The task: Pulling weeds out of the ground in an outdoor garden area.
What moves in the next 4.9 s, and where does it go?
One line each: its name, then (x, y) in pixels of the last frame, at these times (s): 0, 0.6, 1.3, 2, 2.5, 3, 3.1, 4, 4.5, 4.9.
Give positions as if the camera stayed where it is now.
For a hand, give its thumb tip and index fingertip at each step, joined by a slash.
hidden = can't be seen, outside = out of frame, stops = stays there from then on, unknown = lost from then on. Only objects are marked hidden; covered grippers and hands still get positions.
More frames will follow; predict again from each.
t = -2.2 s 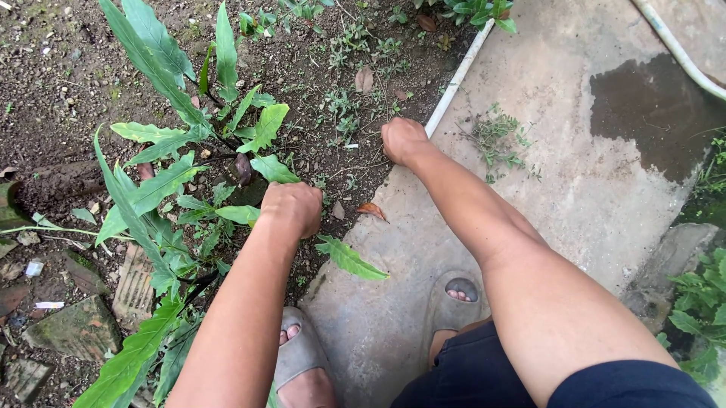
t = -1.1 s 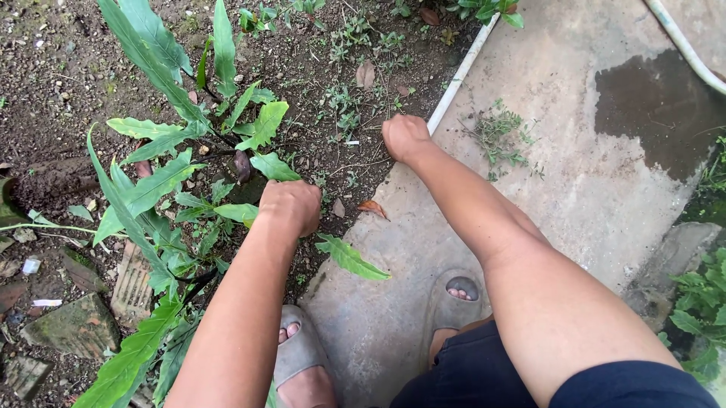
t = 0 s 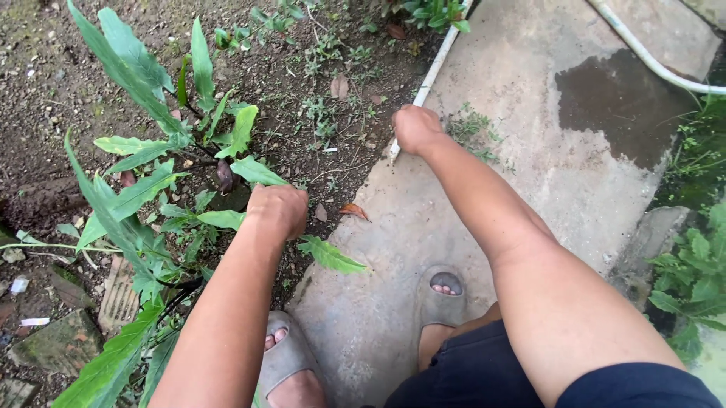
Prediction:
right hand: (403, 134)/(400, 132) (431, 145)/(421, 136) (383, 146)/(377, 142) (371, 148)/(380, 145) (373, 148)/(352, 149) (368, 150)/(370, 155) (365, 149)/(366, 154) (363, 160)/(365, 157) (357, 153)/(366, 156) (365, 158)/(365, 161)

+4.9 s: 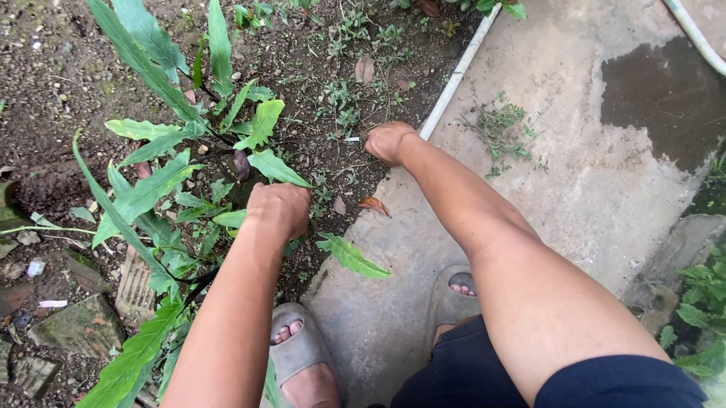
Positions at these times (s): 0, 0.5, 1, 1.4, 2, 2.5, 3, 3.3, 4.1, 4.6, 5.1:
small green weed tuft with roots: hidden hidden hidden hidden hidden (408, 166) (457, 146) (487, 134) hidden hidden hidden
left hand: (292, 216)/(299, 211) (293, 219)/(299, 212) (291, 223)/(299, 215) (292, 220)/(297, 214) (299, 230)/(301, 219) (307, 234)/(313, 223) (308, 230)/(313, 223) (322, 218)/(322, 218) (350, 204)/(347, 197) (358, 191)/(353, 185) (353, 187)/(351, 183)
right hand: (382, 151)/(381, 154) (377, 165)/(383, 162) (380, 159)/(376, 154) (383, 165)/(376, 153) (359, 175)/(362, 175) (422, 159)/(416, 160) (470, 142)/(463, 139) (503, 133)/(498, 124) (438, 160)/(441, 160) (436, 166)/(436, 165) (431, 168)/(429, 166)

